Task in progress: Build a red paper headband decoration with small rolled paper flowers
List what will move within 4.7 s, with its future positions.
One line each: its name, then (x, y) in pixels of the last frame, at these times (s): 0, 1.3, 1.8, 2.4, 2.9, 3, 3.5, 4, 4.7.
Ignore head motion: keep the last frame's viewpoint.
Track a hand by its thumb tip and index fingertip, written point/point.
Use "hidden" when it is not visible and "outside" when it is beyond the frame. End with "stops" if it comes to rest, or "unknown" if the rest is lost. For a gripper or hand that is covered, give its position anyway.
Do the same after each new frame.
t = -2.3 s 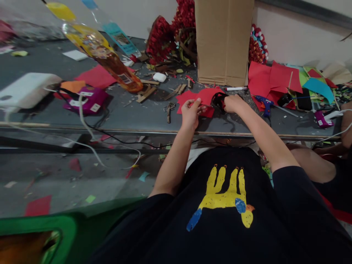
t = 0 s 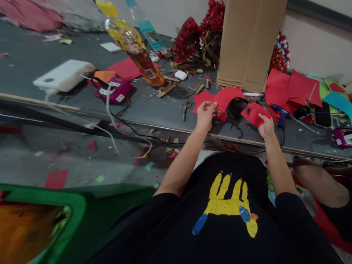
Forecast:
black headband frame with curved red paper: (232, 102) (232, 99) (232, 99) (232, 100) (231, 99) (231, 97) (229, 92) (227, 87) (229, 88)
left hand: (217, 101)/(211, 103) (216, 99)/(210, 103) (216, 99)/(210, 103) (216, 99)/(210, 103) (215, 99)/(209, 103) (214, 99)/(209, 103) stops
right hand: (259, 113)/(254, 106) (256, 117)/(257, 113) (255, 117)/(256, 112) stops

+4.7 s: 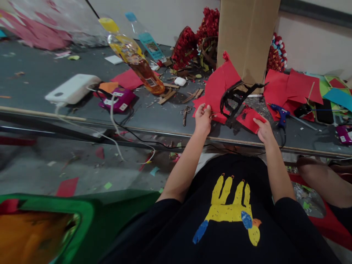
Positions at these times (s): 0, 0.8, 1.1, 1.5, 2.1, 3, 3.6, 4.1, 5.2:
black headband frame with curved red paper: (227, 91) (227, 92) (228, 91) (228, 91) (228, 90) (228, 92) (227, 94) (228, 103) (227, 103)
small red paper piece: (251, 120) (234, 119) (228, 115) (230, 116) (224, 123) (252, 110) (249, 117) (281, 115) (250, 101)
right hand: (252, 118)/(254, 115) (236, 127)/(230, 119) (239, 126)/(228, 117) (242, 127)/(229, 116) (237, 131)/(222, 122) (257, 118)/(250, 105) (251, 119)/(250, 112) (283, 117)/(286, 106) (246, 117)/(243, 108)

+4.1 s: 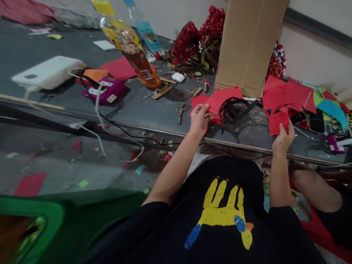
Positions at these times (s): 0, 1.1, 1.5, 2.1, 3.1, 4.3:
black headband frame with curved red paper: (228, 105) (227, 105) (228, 104) (227, 102) (229, 103) (246, 97)
small red paper piece: (278, 122) (249, 105) (250, 106) (250, 100) (252, 101) (265, 119)
left hand: (210, 103)/(204, 107) (212, 104)/(205, 107) (213, 105)/(206, 107) (212, 104)/(206, 107) (213, 104)/(208, 108) (211, 97)/(214, 104)
right hand: (280, 123)/(284, 113) (244, 121)/(242, 112) (250, 115)/(243, 111) (251, 108)/(241, 106) (252, 108)/(244, 110) (261, 111)/(261, 113)

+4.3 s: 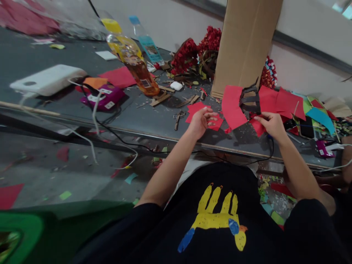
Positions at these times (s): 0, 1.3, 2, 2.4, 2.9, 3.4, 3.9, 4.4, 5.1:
black headband frame with curved red paper: (240, 105) (228, 119) (228, 120) (228, 120) (229, 120) (229, 121) (229, 120) (228, 119) (227, 117)
small red paper piece: (258, 125) (240, 138) (239, 141) (238, 142) (240, 141) (240, 142) (240, 142) (248, 140) (249, 137)
left hand: (207, 105)/(210, 111) (215, 118)/(212, 120) (216, 118)/(211, 121) (216, 119)/(211, 120) (216, 119)/(212, 119) (216, 120)/(212, 120) (216, 120)/(212, 119) (213, 118)/(209, 120) (212, 117)/(209, 118)
right hand: (254, 118)/(255, 120) (239, 131)/(238, 132) (239, 136)/(238, 133) (239, 135)/(237, 133) (239, 135)/(239, 136) (238, 135)/(240, 138) (238, 135)/(239, 136) (249, 131)/(242, 131) (255, 132)/(244, 129)

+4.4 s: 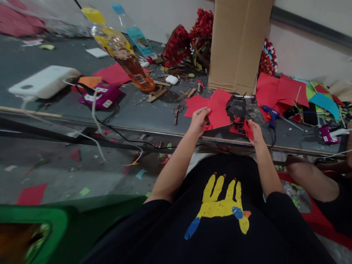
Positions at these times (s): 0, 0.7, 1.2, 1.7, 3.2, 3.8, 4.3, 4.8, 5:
small red paper piece: (248, 130) (249, 126) (244, 128) (244, 127) (247, 127) (248, 130) (245, 131) (239, 133) (239, 134)
right hand: (249, 120)/(242, 121) (255, 121)/(244, 119) (244, 125)/(241, 120) (244, 124)/(242, 120) (244, 120)/(242, 119) (244, 124)/(242, 116) (242, 124)/(240, 121) (238, 128)/(238, 127) (238, 128)/(238, 126)

